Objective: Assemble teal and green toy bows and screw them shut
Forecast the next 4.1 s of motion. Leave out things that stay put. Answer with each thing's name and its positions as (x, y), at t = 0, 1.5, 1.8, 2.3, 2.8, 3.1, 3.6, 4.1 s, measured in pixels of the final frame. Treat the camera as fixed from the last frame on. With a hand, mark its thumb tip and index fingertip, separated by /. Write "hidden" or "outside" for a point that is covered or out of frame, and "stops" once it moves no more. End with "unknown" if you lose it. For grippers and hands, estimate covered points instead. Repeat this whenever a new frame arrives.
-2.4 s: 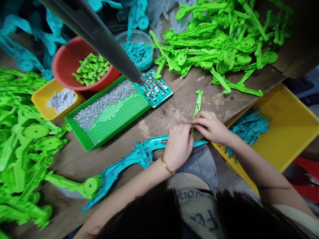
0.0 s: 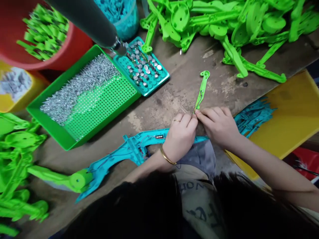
left hand: (195, 124)/(197, 118) (194, 124)/(198, 112) (194, 125)/(199, 112) (194, 126)/(198, 112) (194, 125)/(199, 112) (195, 124)/(200, 112) (186, 140)/(181, 138) (186, 127)/(185, 129)
right hand: (201, 121)/(195, 113) (201, 102)/(202, 99) (204, 104)/(199, 99) (204, 98)/(203, 97) (206, 99)/(205, 96) (209, 97)/(209, 90) (196, 120)/(194, 119) (196, 120)/(193, 119)

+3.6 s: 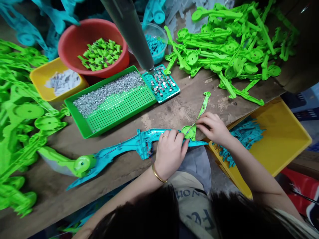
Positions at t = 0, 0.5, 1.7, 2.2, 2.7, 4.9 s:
green bow limb half, hollow side with wiring: (200, 116) (201, 114) (201, 113) (202, 113) (201, 114) (192, 124)
left hand: (188, 140)/(183, 139) (189, 130)/(188, 132) (173, 140)/(177, 135) (170, 136)/(178, 137) (168, 132)/(174, 134) unknown
right hand: (197, 125)/(195, 125) (197, 126)/(195, 125) (194, 126)/(194, 124) (193, 126)/(191, 125) (177, 137)/(175, 135) outside

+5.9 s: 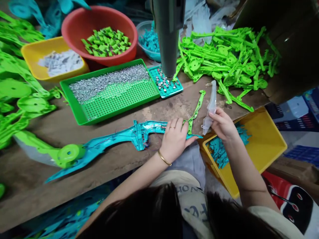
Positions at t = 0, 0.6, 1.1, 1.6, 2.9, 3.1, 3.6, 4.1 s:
green bow limb half, hollow side with wiring: (194, 115) (197, 116) (197, 116) (195, 116) (188, 120) (189, 120) (189, 120) hidden
translucent curved plastic blade insert: (211, 108) (203, 112) (200, 111) (199, 112) (198, 118) stops
green bow limb cover with round disc end: hidden hidden hidden hidden hidden hidden (266, 33) (203, 105)
left hand: (197, 136)/(188, 123) (198, 140)/(187, 123) (195, 141)/(195, 125) (194, 139)/(194, 125) (192, 139)/(194, 126) (193, 139)/(193, 126) (191, 139)/(194, 126) (193, 113)/(192, 115)
right hand: (209, 114)/(210, 112) (198, 115)/(202, 116) (197, 114)/(204, 113) (202, 94)/(202, 92) (254, 43)/(252, 38) (256, 52)/(258, 49) (263, 44)/(261, 41) (203, 116)/(196, 100)

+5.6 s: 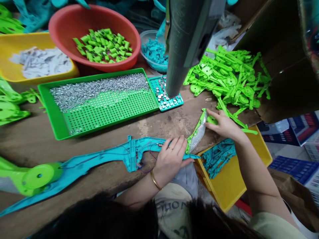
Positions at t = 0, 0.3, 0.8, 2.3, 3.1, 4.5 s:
green bow limb cover with round disc end: (224, 123) (228, 123) (216, 126) (234, 118) stops
left hand: (194, 159)/(188, 141) (194, 159)/(188, 141) (198, 160)/(189, 141) (202, 146)/(197, 133) (200, 146)/(197, 133) (199, 145)/(196, 134)
right hand: (205, 124)/(206, 109) (209, 123)/(213, 109) (205, 131)/(200, 117) (201, 134)/(197, 131) (200, 131)/(198, 128) (203, 124)/(200, 125)

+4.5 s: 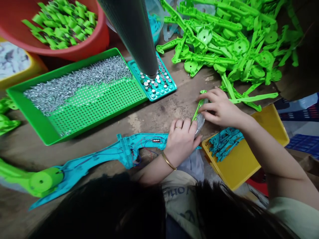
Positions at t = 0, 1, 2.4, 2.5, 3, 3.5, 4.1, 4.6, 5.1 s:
green bow limb half, hollow side with wiring: (196, 113) (194, 118) stops
translucent curved plastic blade insert: (200, 119) (198, 123) (200, 125) (205, 125) (223, 102) stops
left hand: (200, 135)/(195, 123) (197, 143)/(188, 126) (199, 149)/(189, 128) (199, 150)/(189, 128) (193, 140)/(189, 128) (191, 131)/(191, 130) (190, 132)/(192, 126) (191, 132)/(193, 128) (188, 137)/(188, 132)
right hand: (202, 112)/(199, 113) (198, 131)/(195, 121) (201, 117)/(204, 109) (204, 116)/(204, 110) (206, 122)/(203, 119) (197, 126)/(194, 125) (196, 131)/(192, 124) (196, 127)/(193, 125) (193, 131)/(189, 129)

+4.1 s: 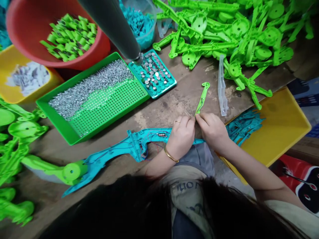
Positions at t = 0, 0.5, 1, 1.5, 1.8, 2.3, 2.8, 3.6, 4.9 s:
translucent curved plastic blade insert: (222, 88) (222, 88) (222, 88) (222, 88) (222, 88) (222, 88) (222, 88) (222, 88) (218, 108)
left hand: (194, 124)/(195, 119) (194, 124)/(196, 120) (191, 129)/(192, 125) (192, 131)/(191, 128) (198, 130)/(195, 120) (198, 130)/(196, 120) (200, 128)/(196, 116) (200, 126)/(198, 110) (191, 139)/(187, 129)
right hand: (199, 123)/(195, 116) (199, 119)/(196, 117) (196, 123)/(192, 121) (194, 122)/(193, 121) (195, 121)/(194, 121) (197, 117)/(196, 115) (200, 116)/(195, 112) (200, 105)/(199, 105) (214, 112)/(217, 107)

